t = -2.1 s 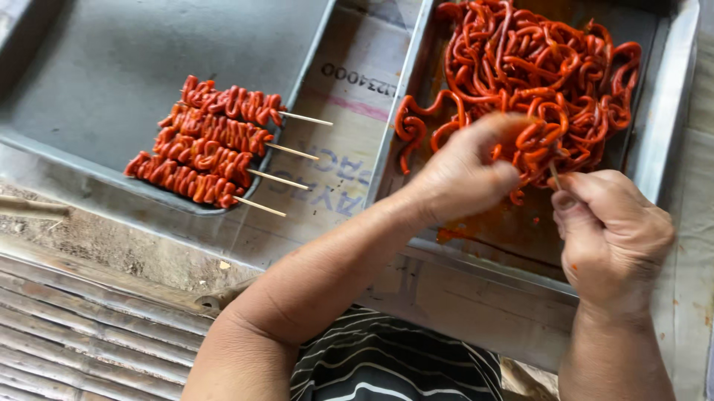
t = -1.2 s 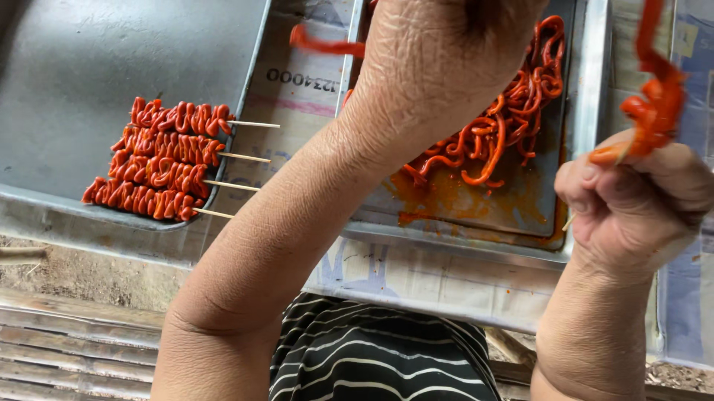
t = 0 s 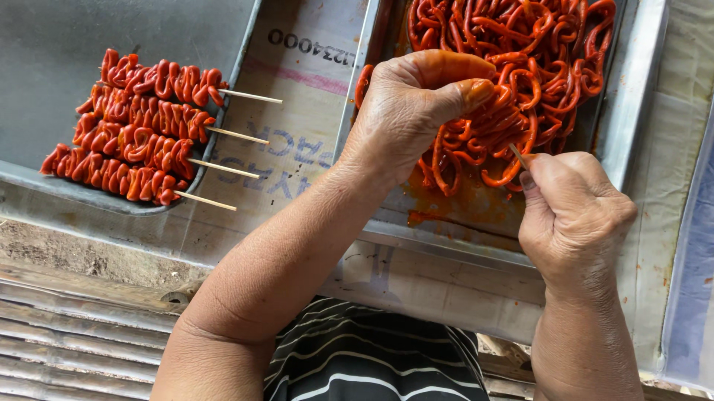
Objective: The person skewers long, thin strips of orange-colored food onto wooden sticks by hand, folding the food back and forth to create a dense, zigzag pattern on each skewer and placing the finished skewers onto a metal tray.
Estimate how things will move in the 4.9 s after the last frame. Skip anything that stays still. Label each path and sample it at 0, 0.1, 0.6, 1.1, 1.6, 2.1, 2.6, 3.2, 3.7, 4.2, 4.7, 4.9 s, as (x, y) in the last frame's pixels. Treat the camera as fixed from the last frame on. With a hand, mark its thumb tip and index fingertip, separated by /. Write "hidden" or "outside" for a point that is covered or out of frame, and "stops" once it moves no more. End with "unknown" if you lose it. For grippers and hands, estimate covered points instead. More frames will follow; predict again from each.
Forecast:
wooden skewer with folded orange food: (499, 120) (500, 118) (500, 120) (505, 125) (516, 127) (510, 127) stops
left hand: (484, 87)/(487, 66) (486, 87)/(489, 67) (497, 93)/(501, 75) (507, 102)/(518, 93) (492, 103)/(497, 134) (483, 84)/(499, 83) (497, 107)/(500, 103) (478, 105)/(497, 84) (484, 86)/(492, 68) (503, 108)/(510, 84) (475, 83)/(484, 101) (482, 91)/(483, 67)

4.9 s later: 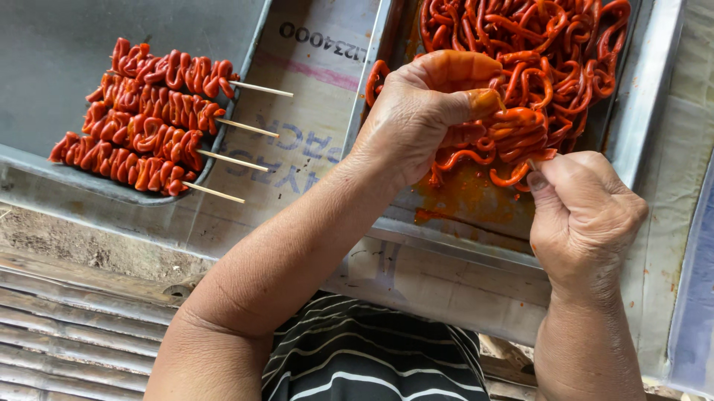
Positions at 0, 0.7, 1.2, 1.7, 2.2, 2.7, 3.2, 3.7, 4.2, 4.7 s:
wooden skewer with folded orange food: (518, 130) (520, 128) (526, 131) (530, 130) (519, 133) (513, 131) (522, 133) (546, 118) (522, 131) (516, 135)
left hand: (494, 89)/(495, 65) (493, 94)/(496, 74) (514, 107)/(520, 95) (491, 115)/(516, 91) (500, 92)/(502, 69) (506, 96)/(502, 77) (521, 110)/(525, 104) (509, 108)/(510, 123) (481, 85)/(490, 73) (486, 94)/(487, 75)
right hand: (526, 163)/(538, 167) (535, 163)/(543, 164) (536, 169)/(542, 164) (544, 167)/(550, 173) (534, 167)/(539, 167) (535, 169)/(533, 166) (545, 171)/(536, 170) (556, 157)/(555, 162) (531, 165)/(539, 166) (527, 168)/(537, 171)

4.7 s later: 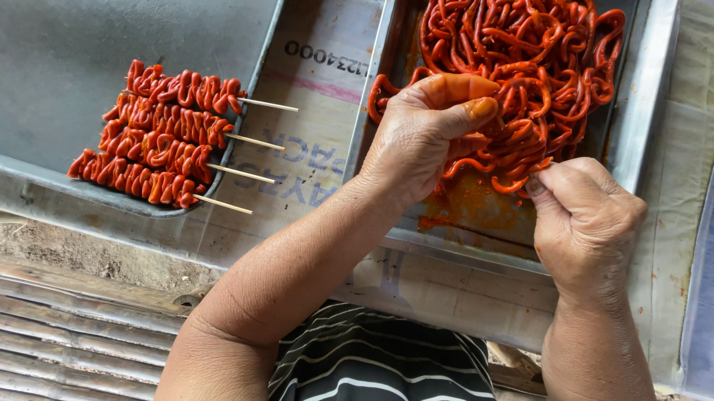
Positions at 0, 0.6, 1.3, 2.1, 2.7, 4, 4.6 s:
wooden skewer with folded orange food: (517, 141) (517, 143) (509, 144) (521, 143) (510, 111) (504, 130) (501, 140)
left hand: (484, 103)/(486, 84) (488, 110)/(503, 68) (486, 102)/(491, 91) (514, 132)/(518, 110) (507, 115)/(508, 75) (484, 103)/(505, 93) (511, 158)/(517, 125)
right hand: (529, 174)/(538, 177) (530, 180)/(539, 190) (531, 178)/(534, 181) (529, 172)/(530, 174) (528, 175)/(531, 173) (526, 185)/(531, 175) (519, 181)/(523, 182)

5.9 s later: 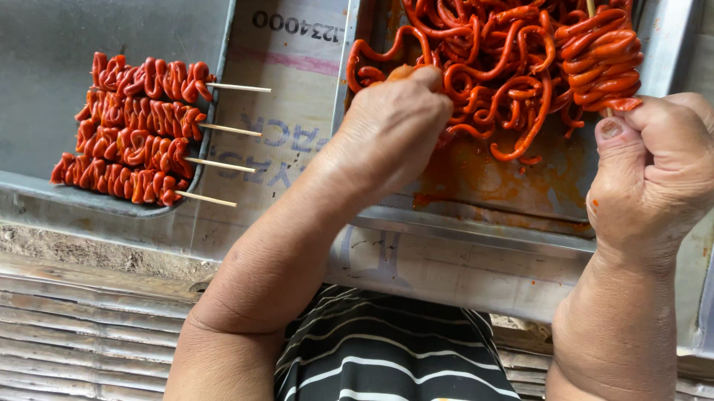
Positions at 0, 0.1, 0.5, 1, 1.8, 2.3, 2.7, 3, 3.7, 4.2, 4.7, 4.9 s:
wooden skewer with folded orange food: (598, 58) (598, 64) (603, 64) (540, 111) (522, 118) (520, 118) (519, 112) (515, 107) (510, 121) stops
long orange food strip: (377, 60) (371, 60) (455, 77) (444, 83) (437, 74) (439, 75) (466, 75) (464, 75) (446, 65) (454, 59) (441, 57) (438, 60)
left hand: (424, 125)/(429, 129) (454, 117)/(457, 105) outside/(507, 4) (441, 41)/(451, 30) (431, 29)/(450, 32) (438, 32)/(448, 24) (474, 51)/(466, 50) (441, 37)/(464, 38) (435, 29)/(448, 23) (447, 22)/(452, 20) (433, 26)/(438, 5) (435, 30)/(436, 4)
right hand: (612, 146)/(613, 135) (610, 140)/(614, 135) (608, 140)/(608, 138) (563, 152)/(571, 159) (547, 156)/(559, 162) (543, 157)/(550, 161) (535, 152)/(544, 158) (533, 149)/(545, 158) (534, 157)/(540, 158) (539, 152)/(547, 156) stops

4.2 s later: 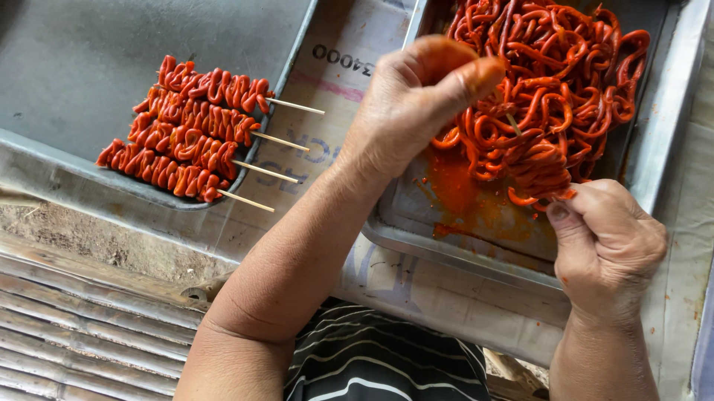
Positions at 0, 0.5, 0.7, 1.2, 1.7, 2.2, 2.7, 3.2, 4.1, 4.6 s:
wooden skewer with folded orange food: (533, 159) (530, 157) (529, 162) (525, 167) (526, 179) (516, 167) (535, 156) (528, 162) (524, 159) (532, 163)
long orange food strip: (484, 102) (473, 99) (470, 101) (481, 101) (480, 109) (494, 110) (494, 117) (479, 97) (486, 105) (488, 106)
left hand: (483, 70)/(484, 69) (469, 72)/(474, 55) (471, 75)/(472, 54) (477, 92)/(479, 78) (483, 108)/(478, 99) (493, 113)/(492, 92) (479, 97)/(493, 105) (459, 66)/(474, 73) (487, 92)/(491, 83) (481, 96)/(493, 72)
right hand: (551, 195)/(557, 200) (551, 195)/(558, 200) (549, 196)/(558, 201) (551, 201)/(559, 205) (551, 210)/(555, 211) (538, 204)/(544, 210) (549, 196)/(558, 201) (548, 202)/(553, 204) (547, 201)/(553, 203) (554, 201)/(562, 210)

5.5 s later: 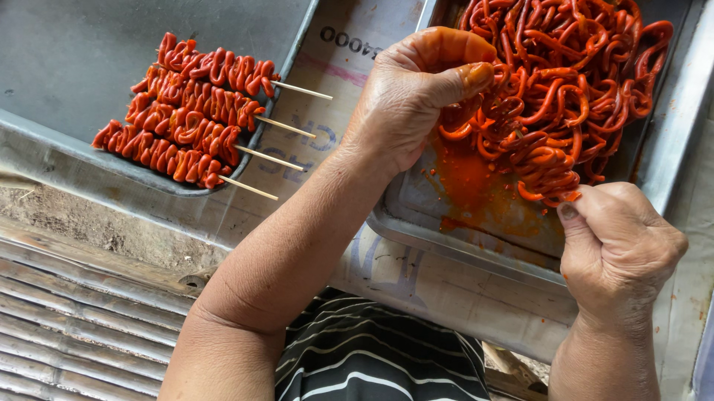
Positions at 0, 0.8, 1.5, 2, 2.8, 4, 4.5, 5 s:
long orange food strip: (495, 98) (508, 110) (505, 95) (510, 100) (523, 103) (507, 104) (512, 108) (521, 108)
left hand: (486, 74)/(486, 53) (502, 76)/(506, 71) (484, 74)/(483, 55) (485, 68)/(485, 56) (497, 86)/(507, 56) (486, 76)/(490, 54) (495, 85)/(509, 75) (514, 81)/(513, 79)

